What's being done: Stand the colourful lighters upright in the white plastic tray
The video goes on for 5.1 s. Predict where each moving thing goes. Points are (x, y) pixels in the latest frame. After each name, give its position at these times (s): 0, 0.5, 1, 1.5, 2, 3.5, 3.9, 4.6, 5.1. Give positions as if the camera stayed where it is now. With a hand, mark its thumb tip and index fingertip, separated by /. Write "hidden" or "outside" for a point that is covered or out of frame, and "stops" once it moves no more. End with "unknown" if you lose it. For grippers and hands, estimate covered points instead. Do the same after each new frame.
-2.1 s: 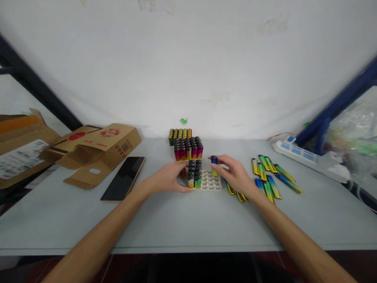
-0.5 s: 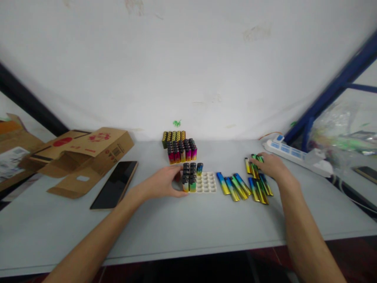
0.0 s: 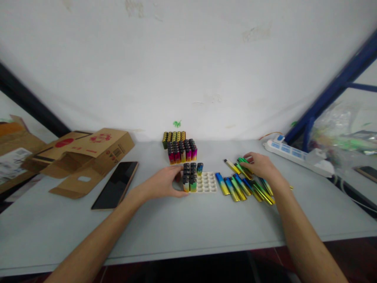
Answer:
green and gold lighter: (247, 161) (246, 161) (241, 153) (238, 157) (236, 157) (201, 174) stops
green and gold lighter: (242, 162) (241, 164) (241, 164) (241, 164) (241, 164) (241, 164) (241, 164) (242, 161) (232, 157)
right hand: (241, 163)/(243, 159) (239, 163)/(242, 161) (230, 152)/(231, 151) (227, 155)/(227, 157) (226, 155)/(227, 155) (203, 175)/(204, 167) (208, 168)/(209, 167) (238, 162)/(238, 156) (227, 156)/(229, 152)

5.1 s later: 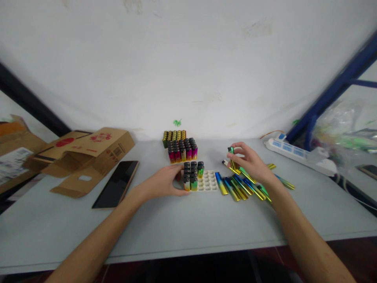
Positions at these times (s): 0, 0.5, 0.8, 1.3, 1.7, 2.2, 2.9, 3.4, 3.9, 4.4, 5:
green and gold lighter: (233, 156) (233, 153) (235, 159) (234, 155) (218, 161) (207, 174) (202, 175) stops
silver and gold lighter: (230, 167) (230, 167) (230, 167) (230, 167) (230, 167) (230, 167) (230, 167) (230, 167) (229, 164) (226, 156) (232, 154)
right hand: (228, 155)/(230, 151) (224, 150)/(228, 162) (223, 154)/(235, 166) (223, 153)/(228, 161) (213, 163)/(212, 161) (207, 176)/(209, 170) (202, 179)/(207, 172) (221, 157)/(224, 161) (226, 167)/(229, 165) (221, 156)/(219, 157) (224, 152)/(235, 165)

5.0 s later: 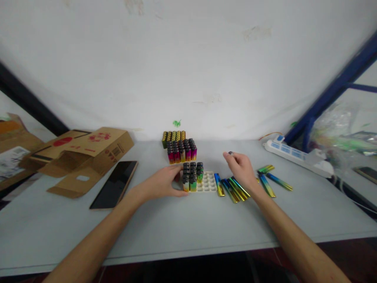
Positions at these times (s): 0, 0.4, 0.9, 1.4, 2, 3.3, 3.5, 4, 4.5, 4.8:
silver and gold lighter: (232, 155) (234, 154) (216, 162) (204, 177) stops
green and gold lighter: (248, 177) (248, 177) (248, 177) (248, 177) (248, 177) (236, 155) (233, 153) (233, 159) (230, 152) (218, 167)
right hand: (223, 153)/(233, 166) (226, 152)/(234, 165) (216, 160)/(214, 159) (205, 178)/(203, 171) (202, 180)/(206, 178) (232, 155)/(231, 156) (225, 152)/(224, 159) (224, 157)/(233, 168) (224, 153)/(221, 153) (215, 166)/(211, 165)

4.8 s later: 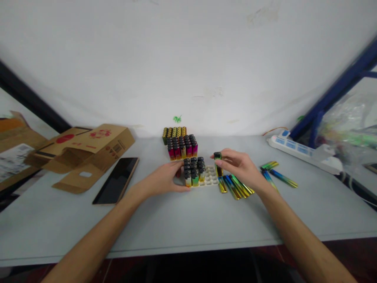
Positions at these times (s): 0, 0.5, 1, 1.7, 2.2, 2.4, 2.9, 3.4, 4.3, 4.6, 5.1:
green and gold lighter: (219, 164) (206, 175) (203, 177) stops
blue and gold lighter: (283, 178) (283, 178) (283, 178) (283, 176) (250, 149) (228, 140) (232, 152) (222, 151) (205, 164) (206, 160) (206, 160)
right hand: (215, 162)/(212, 161) (207, 179)/(210, 172) (202, 183)/(206, 172) (275, 175)/(278, 167) (243, 152)/(244, 158) (221, 140)/(228, 151) (223, 152)/(232, 163) (218, 154)/(214, 151) (205, 168)/(203, 168) (216, 163)/(210, 159) (225, 168)/(226, 165)

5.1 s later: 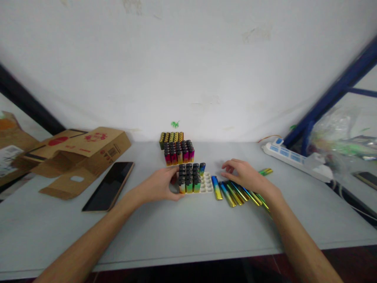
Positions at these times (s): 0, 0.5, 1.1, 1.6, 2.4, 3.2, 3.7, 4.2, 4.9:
blue and gold lighter: (216, 188) (216, 186) (224, 165) (230, 163) (217, 166) (207, 170) (206, 171) (204, 168) (204, 168)
right hand: (221, 174)/(222, 171) (212, 194)/(212, 178) (219, 164)/(218, 166) (227, 154)/(230, 170) (215, 163)/(207, 159) (203, 173)/(204, 169) (205, 174)/(202, 169) (206, 173)/(206, 170) (220, 190)/(224, 187)

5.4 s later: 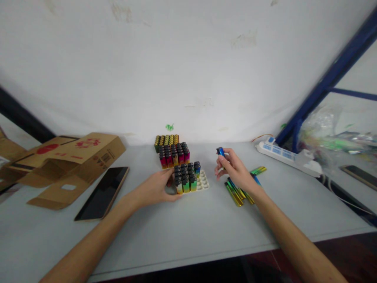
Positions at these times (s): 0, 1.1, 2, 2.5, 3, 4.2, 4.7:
blue and gold lighter: (221, 156) (225, 157) (201, 174) stops
green and gold lighter: (233, 194) (233, 194) (233, 194) (233, 194) (233, 194) (226, 155) (232, 160)
right hand: (219, 157)/(219, 156) (218, 155)/(219, 163) (200, 177)/(200, 172) (198, 177)/(200, 171) (219, 175)/(225, 173) (221, 151)/(220, 155) (221, 155)/(229, 169)

